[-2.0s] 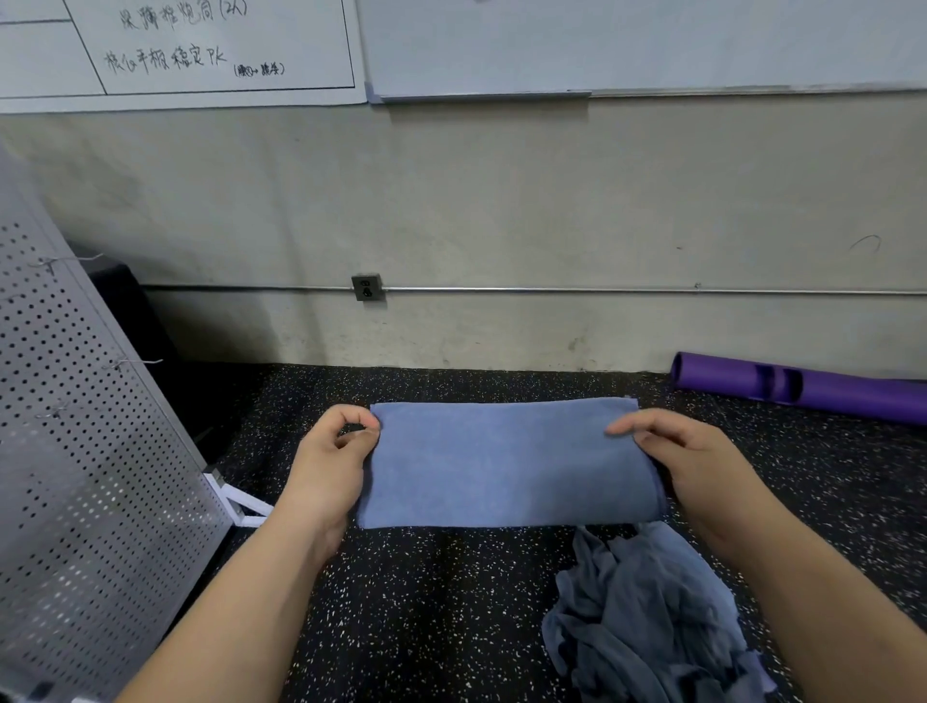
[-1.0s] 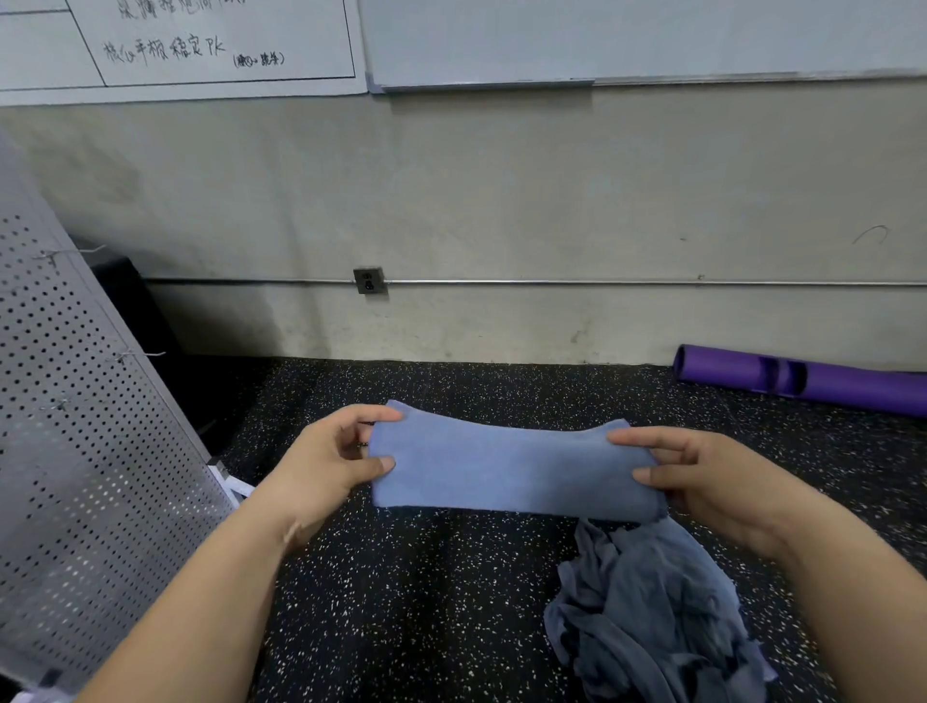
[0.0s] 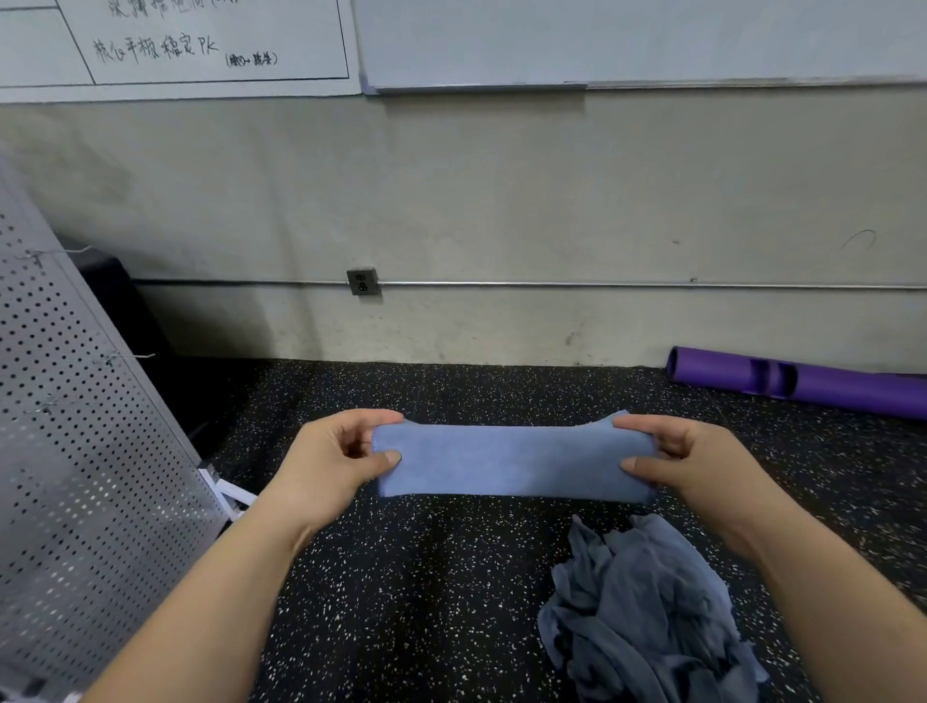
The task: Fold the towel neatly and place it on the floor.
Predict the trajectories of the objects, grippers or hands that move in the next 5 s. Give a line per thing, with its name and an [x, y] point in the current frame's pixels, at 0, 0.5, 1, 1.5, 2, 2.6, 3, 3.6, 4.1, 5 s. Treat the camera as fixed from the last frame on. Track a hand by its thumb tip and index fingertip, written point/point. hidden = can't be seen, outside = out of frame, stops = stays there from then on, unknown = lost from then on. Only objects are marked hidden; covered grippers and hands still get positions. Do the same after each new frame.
blue towel: [513, 461] [510, 444] [512, 455] [507, 448] [516, 454] [523, 501] [532, 519] [534, 469] [511, 507] [514, 497]
left hand: [394, 459]/[400, 421] [383, 431]/[391, 432] [389, 436]/[392, 410] [381, 433]/[378, 410] [401, 492]/[410, 457] [530, 513]/[541, 485] [550, 490]/[562, 483] [522, 488]/[535, 478] [493, 460]/[469, 422] [507, 478]/[491, 437]
right hand: [625, 470]/[616, 424] [626, 435]/[613, 434] [622, 432]/[612, 403] [625, 435]/[617, 401] [625, 413]/[626, 382] [523, 402]/[507, 357] [562, 365]/[561, 337] [556, 393]/[589, 336] [524, 472]/[516, 423] [530, 458]/[519, 428]

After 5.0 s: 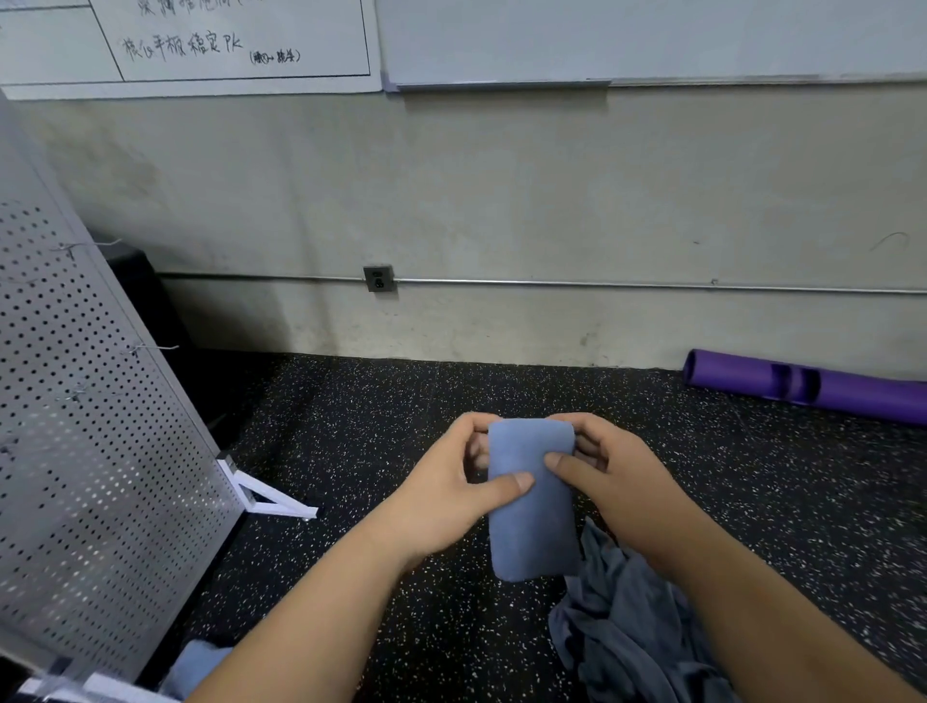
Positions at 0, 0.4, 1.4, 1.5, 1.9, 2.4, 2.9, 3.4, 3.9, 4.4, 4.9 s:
blue towel: [533, 497] [519, 465] [514, 432] [512, 430] [486, 426] [387, 429] [294, 516] [251, 602] [233, 619] [235, 628] [240, 625]
left hand: [527, 478]/[511, 435] [510, 454]/[492, 424] [497, 435]/[499, 413] [492, 432]/[496, 407] [482, 437]/[457, 404] [368, 446]/[372, 429] [292, 531]/[238, 492] [247, 659]/[194, 643] [235, 687]/[194, 671] [247, 696]/[212, 672] [247, 627]/[208, 614]
right hand: [550, 458]/[539, 428] [535, 456]/[549, 397] [526, 452]/[531, 449] [521, 453]/[527, 448] [503, 447]/[513, 428] [382, 455]/[399, 406] [294, 515]/[305, 466] [264, 601]/[243, 574] [249, 610]/[223, 592] [245, 633]/[242, 598] [267, 609]/[270, 572]

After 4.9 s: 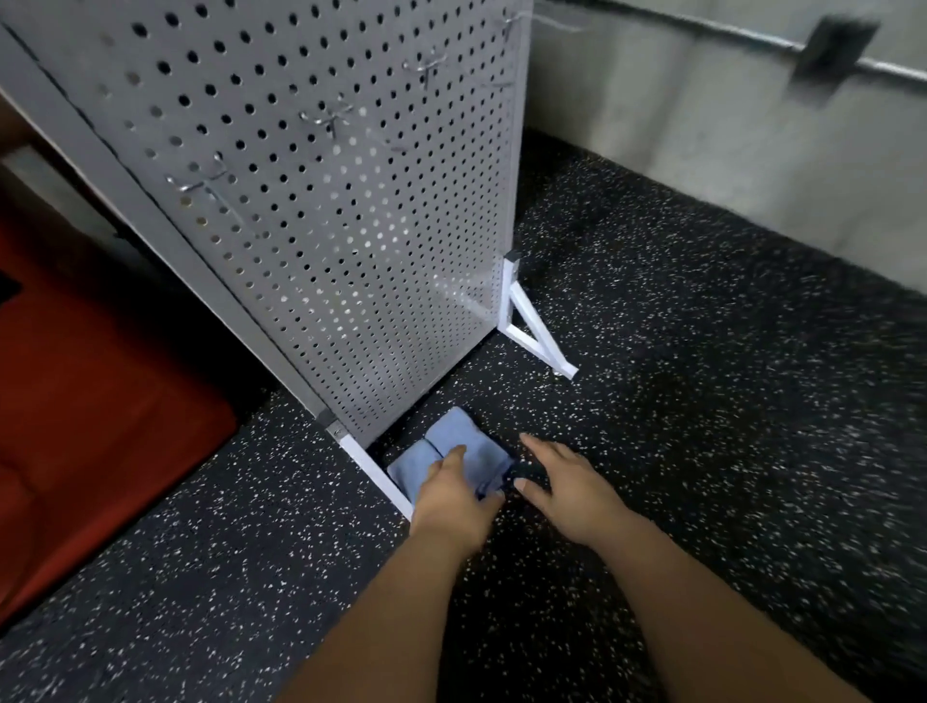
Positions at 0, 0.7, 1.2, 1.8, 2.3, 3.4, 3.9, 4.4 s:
left hand: [498, 489]/[458, 440] outside/[842, 615] outside outside outside unknown
right hand: [519, 477]/[527, 430] outside outside outside outside unknown

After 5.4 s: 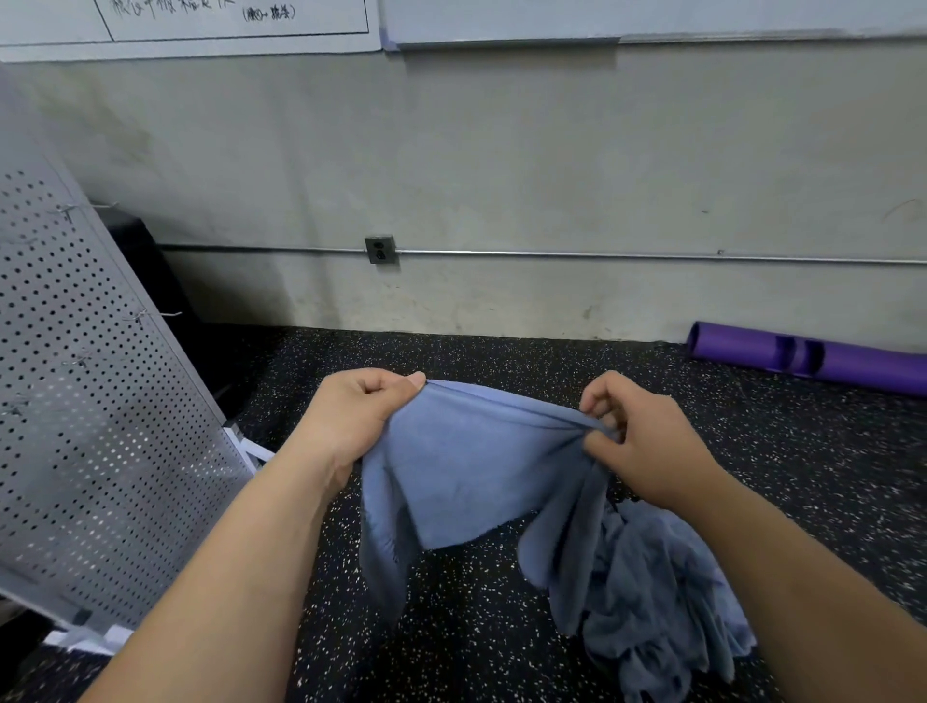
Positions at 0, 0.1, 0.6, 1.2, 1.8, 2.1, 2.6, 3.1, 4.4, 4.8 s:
blue towel: [485, 464] [483, 464] [496, 463] [505, 456] [534, 502] [536, 488] [527, 483] [522, 510] [534, 515] [501, 517]
left hand: [423, 377]/[419, 399] [421, 376]/[418, 395] [420, 375]/[416, 399] [372, 365]/[372, 381] [403, 397]/[413, 387] [417, 400]/[428, 389] [470, 435]/[481, 402] [505, 406]/[509, 407] [540, 434]/[526, 441] [507, 387]/[497, 411]
right hand: [597, 441]/[585, 418] [593, 432]/[582, 421] [587, 404]/[581, 408] [658, 425]/[647, 417] [618, 405]/[611, 385] [622, 412]/[611, 402] [592, 409]/[582, 404] [562, 419]/[546, 395] [553, 412]/[547, 394] [522, 443]/[514, 424]

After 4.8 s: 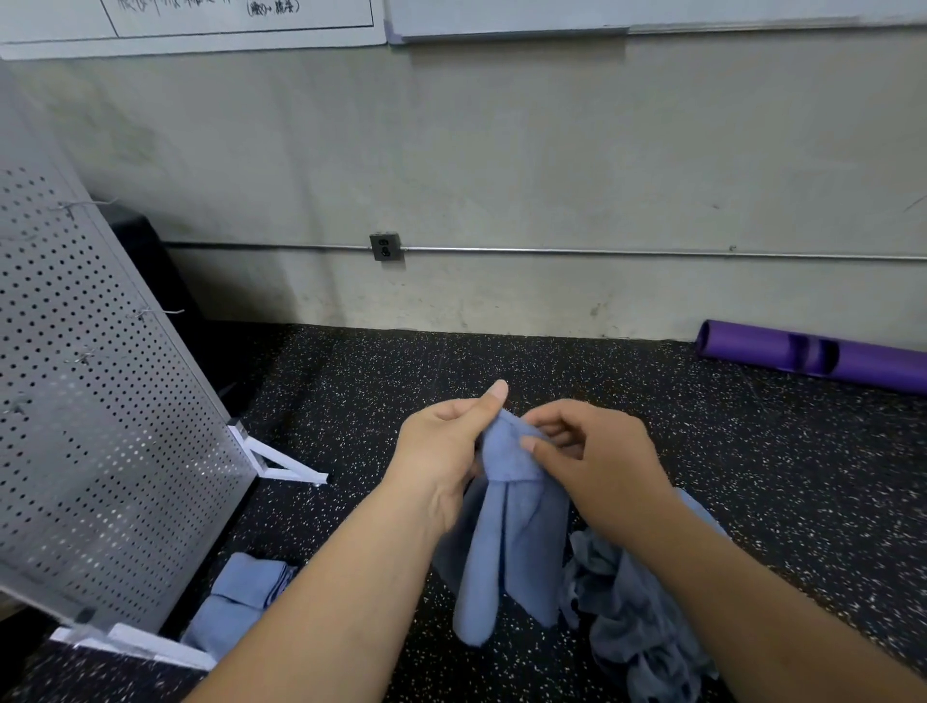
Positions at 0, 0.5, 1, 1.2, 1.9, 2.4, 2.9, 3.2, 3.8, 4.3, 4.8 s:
blue towel: [507, 522] [546, 480] [509, 512] [511, 507] [513, 510] [523, 515] [544, 524] [527, 532] [607, 465] [570, 476] [700, 502]
left hand: [513, 388]/[502, 412] [507, 415]/[525, 410] [515, 428]/[510, 410] [509, 418]/[510, 402] [511, 432]/[515, 407] [509, 428]/[511, 412] [542, 422]/[551, 415] [546, 444]/[539, 426] [497, 476]/[494, 455] [430, 437]/[454, 440] [464, 449]/[494, 445]
right hand: [529, 445]/[521, 426] [563, 394]/[551, 393] [528, 440]/[519, 410] [540, 437]/[524, 416] [543, 439]/[526, 427] [550, 425]/[543, 417] [571, 419]/[564, 408] [577, 414]/[569, 405] [682, 339]/[678, 334] [714, 388]/[710, 389] [657, 411]/[650, 408]

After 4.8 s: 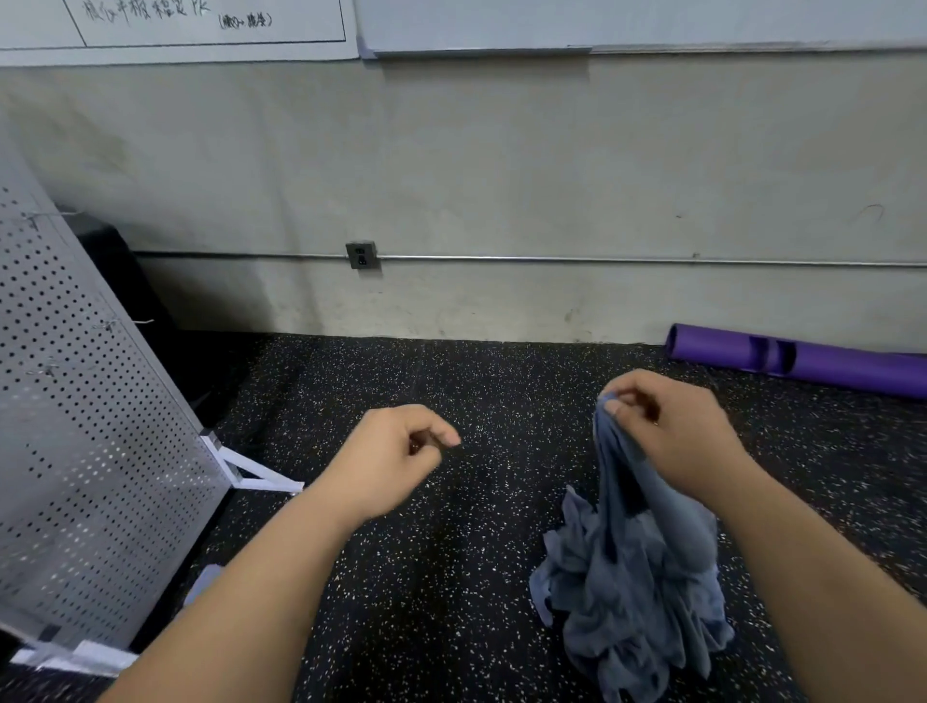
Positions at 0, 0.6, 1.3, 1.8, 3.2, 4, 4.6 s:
blue towel: [649, 493] [547, 511] [583, 458] [520, 450] [498, 436] [508, 429] [506, 433]
left hand: [430, 450]/[458, 445] [523, 467]/[527, 455] [429, 435]/[442, 423] [407, 388]/[393, 404] [350, 360]/[357, 361] stops
right hand: [611, 409]/[603, 407] [612, 366]/[602, 361] [702, 351]/[698, 347] [682, 375]/[676, 377] [648, 375]/[653, 371] [656, 364]/[660, 366] [654, 365]/[658, 370]

